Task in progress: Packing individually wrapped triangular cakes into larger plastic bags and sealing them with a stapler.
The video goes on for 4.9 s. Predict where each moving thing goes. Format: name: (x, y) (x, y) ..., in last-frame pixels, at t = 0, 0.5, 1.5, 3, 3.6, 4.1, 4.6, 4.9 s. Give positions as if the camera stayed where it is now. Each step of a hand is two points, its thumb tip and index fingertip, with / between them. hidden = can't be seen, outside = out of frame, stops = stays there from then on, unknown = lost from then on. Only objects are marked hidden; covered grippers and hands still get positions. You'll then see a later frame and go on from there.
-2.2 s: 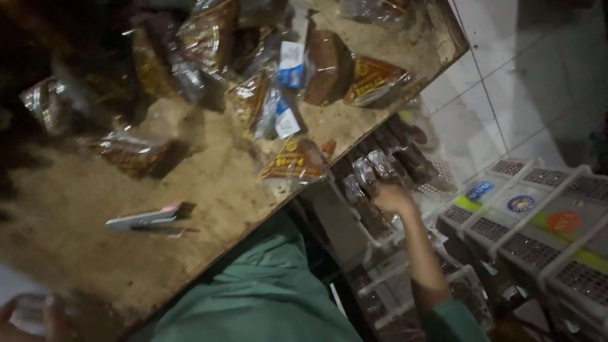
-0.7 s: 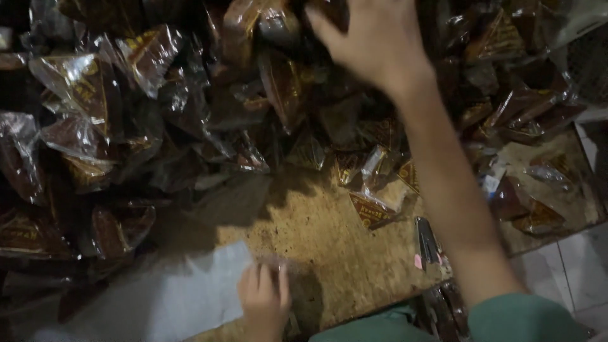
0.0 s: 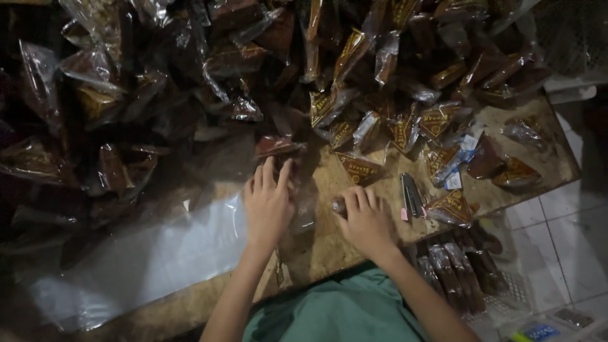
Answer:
light blue and pink stapler: (409, 195) (409, 195) hidden (376, 216) (322, 125) (406, 203) (430, 226) (435, 227)
long clear plastic bag: (242, 223) (252, 219) (261, 235) stops
wrapped triangular cake: (358, 168) (358, 168) (362, 211) (357, 243) (302, 147) (314, 157) stops
wrapped triangular cake: (342, 206) (314, 202) (346, 195) stops
wrapped triangular cake: hidden hidden hidden hidden hidden (371, 223) (381, 236) (395, 235)
left hand: (283, 193)/(285, 161) (297, 215)/(291, 203) (367, 219)/(361, 207) (354, 227)/(348, 226) (304, 147)/(289, 136) (384, 237)/(373, 215) (396, 246)/(392, 240) (392, 230)/(388, 234)
right hand: (339, 215)/(340, 196) (307, 213)/(318, 175) (371, 200)/(384, 187) (388, 209)/(370, 211) (320, 145)/(328, 133) (374, 218)/(376, 198) (399, 225)/(398, 219) (402, 223)/(411, 222)

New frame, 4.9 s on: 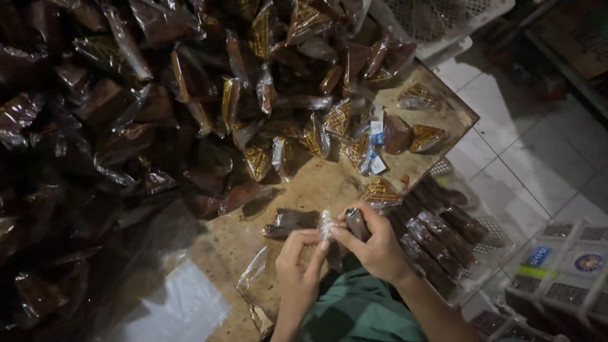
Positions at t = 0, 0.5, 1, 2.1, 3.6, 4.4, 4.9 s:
light blue and pink stapler: (356, 222) (346, 237) (367, 216) (355, 232) (332, 184) stops
long clear plastic bag: (228, 288) (228, 288) (228, 288) (228, 288) (233, 277) (226, 269) (229, 270)
wrapped triangular cake: (296, 219) (296, 219) (296, 219) (296, 219) (296, 219) (278, 228) (276, 247)
wrapped triangular cake: (330, 242) (323, 249) (329, 255) (343, 259) (308, 211) (304, 171) (304, 171)
left hand: (323, 240)/(324, 244) (325, 246)/(318, 237) (325, 245)/(323, 244) (341, 251)/(338, 249) (257, 265)/(253, 257) (251, 269)/(244, 264) (258, 273)/(244, 267)
right hand: (332, 229)/(340, 224) (331, 244)/(331, 233) (354, 211)/(344, 219) (372, 211)/(349, 228) (298, 233)/(293, 203) (264, 247)/(267, 221) (289, 269)/(264, 241)

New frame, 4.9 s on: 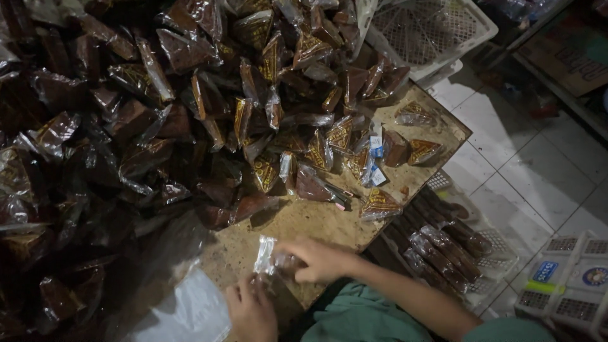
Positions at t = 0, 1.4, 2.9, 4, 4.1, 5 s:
long clear plastic bag: (237, 285) (222, 289) (217, 286) (224, 275) (232, 277) (235, 271)
wrapped triangular cake: (283, 260) (245, 283) hidden (214, 280) (211, 275) (214, 274)
wrapped triangular cake: (312, 184) (312, 184) (303, 231) (259, 266) (242, 272) (240, 265)
left hand: (266, 287)/(252, 280) (267, 295)/(263, 293) (276, 273)/(246, 256) (263, 284)/(251, 262) (260, 275)/(251, 269) (147, 198)/(146, 191)
right hand: (297, 280)/(272, 254) (308, 217)/(301, 223) (302, 251)/(296, 227) (284, 268)/(262, 257) (281, 267)/(270, 264) (290, 219)/(284, 217)

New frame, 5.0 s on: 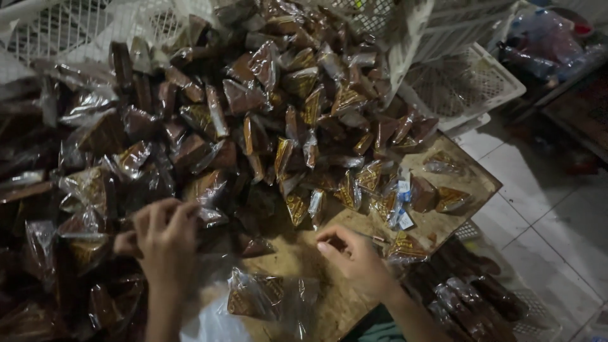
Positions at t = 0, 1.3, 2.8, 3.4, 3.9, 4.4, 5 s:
light blue and pink stapler: (378, 242) (378, 242) (348, 260) (330, 206) (346, 214) stops
wrapped triangular cake: (244, 297) (244, 297) (244, 297) (244, 297) (243, 293) (243, 289) (235, 289)
wrapped triangular cake: (269, 292) (269, 292) (269, 292) (269, 292) (269, 288) (270, 285) (258, 282)
wrapped triangular cake: hidden (322, 286) (322, 285) (329, 303) (255, 302) (337, 274) (323, 307)
wrapped triangular cake: (316, 207) (316, 207) (316, 207) (316, 207) (323, 248) (347, 265) (334, 299)
left hand: (194, 217)/(194, 210) (322, 289)/(322, 283) (332, 274)/(327, 274) (314, 283)/(326, 280) (234, 294)/(232, 284) (302, 314)/(294, 303) (289, 320)/(290, 313)
right hand: (320, 250)/(314, 247) (328, 291)/(318, 276) (351, 247)/(339, 255) (314, 208)/(332, 193) (323, 261)/(316, 240) (346, 293)/(347, 267) (336, 310)/(315, 290)

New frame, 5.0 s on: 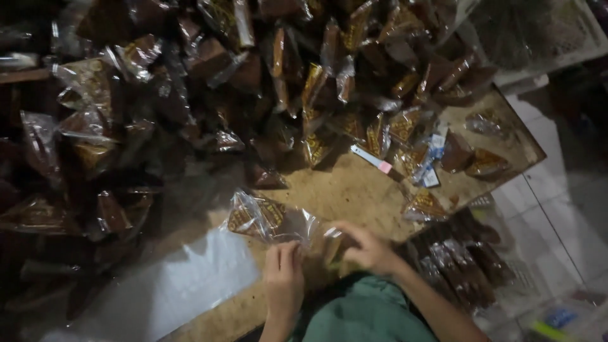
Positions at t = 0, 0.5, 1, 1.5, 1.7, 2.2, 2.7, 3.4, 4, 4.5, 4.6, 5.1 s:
long clear plastic bag: (274, 222) (271, 227) (269, 237) (269, 237) (269, 237) (280, 232) (266, 229) (246, 229) (246, 229) (254, 230) (257, 232) (264, 218)
wrapped triangular cake: (267, 178) (267, 178) (266, 187) (275, 175) (274, 182) (274, 182) (274, 182) (272, 167) (303, 205) (302, 275) (305, 269) (302, 229)
wrapped triangular cake: (244, 218) (243, 225) (234, 228) (234, 228) (234, 228) (237, 222) (228, 221) (205, 202) (205, 202) (206, 202) (210, 209) (211, 206)
wrapped triangular cake: (269, 215) (267, 220) (266, 222) (264, 222) (263, 223) (263, 218) (255, 220) (229, 207) (229, 207) (231, 205) (236, 212) (235, 206)
wrapped triangular cake: (333, 247) (298, 229) (293, 233) (288, 236) (286, 237) (289, 230) (274, 233) (246, 231) (246, 231) (249, 229) (257, 234) (261, 221)
wrapped triangular cake: (344, 241) (309, 229) hidden hidden hidden hidden hidden hidden hidden hidden hidden hidden
wrapped triangular cake: (314, 150) (314, 150) (314, 150) (310, 191) (333, 207) (354, 250) (303, 235) (285, 237) (268, 238) (269, 236) (277, 236) (278, 217)
wrapped triangular cake: hidden (303, 101) (303, 101) (303, 101) (303, 101) (303, 101) (303, 101) (306, 99) (319, 208) (315, 277) (316, 273) (321, 236)
left hand: (295, 254)/(297, 248) (306, 254)/(304, 250) (277, 216)/(283, 194) (289, 200)/(283, 207) (344, 242)/(320, 237) (335, 260)/(311, 232) (310, 250)/(304, 243) (277, 193)/(276, 165) (289, 212)/(296, 199) (291, 276)/(291, 268) (298, 273)/(297, 269) (318, 256)/(319, 253)
right hand: (342, 252)/(323, 230) (311, 238)/(306, 221) (319, 186)/(330, 188) (331, 182)/(327, 175) (320, 206)/(337, 181) (361, 268)/(353, 240) (325, 240)/(316, 226) (282, 113)/(310, 81) (308, 215)/(313, 183) (327, 285)/(296, 259) (317, 264)/(296, 246) (326, 247)/(318, 236)

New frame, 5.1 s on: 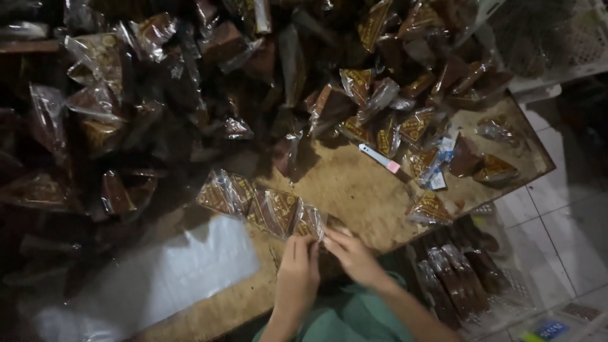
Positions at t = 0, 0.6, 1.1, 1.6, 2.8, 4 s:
light blue and pink stapler: (380, 159) (380, 159) (380, 159) (380, 159) (380, 159) (385, 199)
long clear plastic bag: (268, 209) (302, 234) (338, 235) (328, 250) (343, 219) (334, 205)
left hand: (320, 251)/(321, 248) (327, 259)/(319, 205) (345, 252)/(338, 226) (337, 262)/(328, 239) (349, 202)/(338, 196) (356, 206)/(341, 199)
right hand: (328, 243)/(321, 231) (349, 237)/(327, 240) (382, 252)/(375, 208) (376, 257)/(374, 225) (356, 192)/(347, 209) (397, 197)/(368, 194)

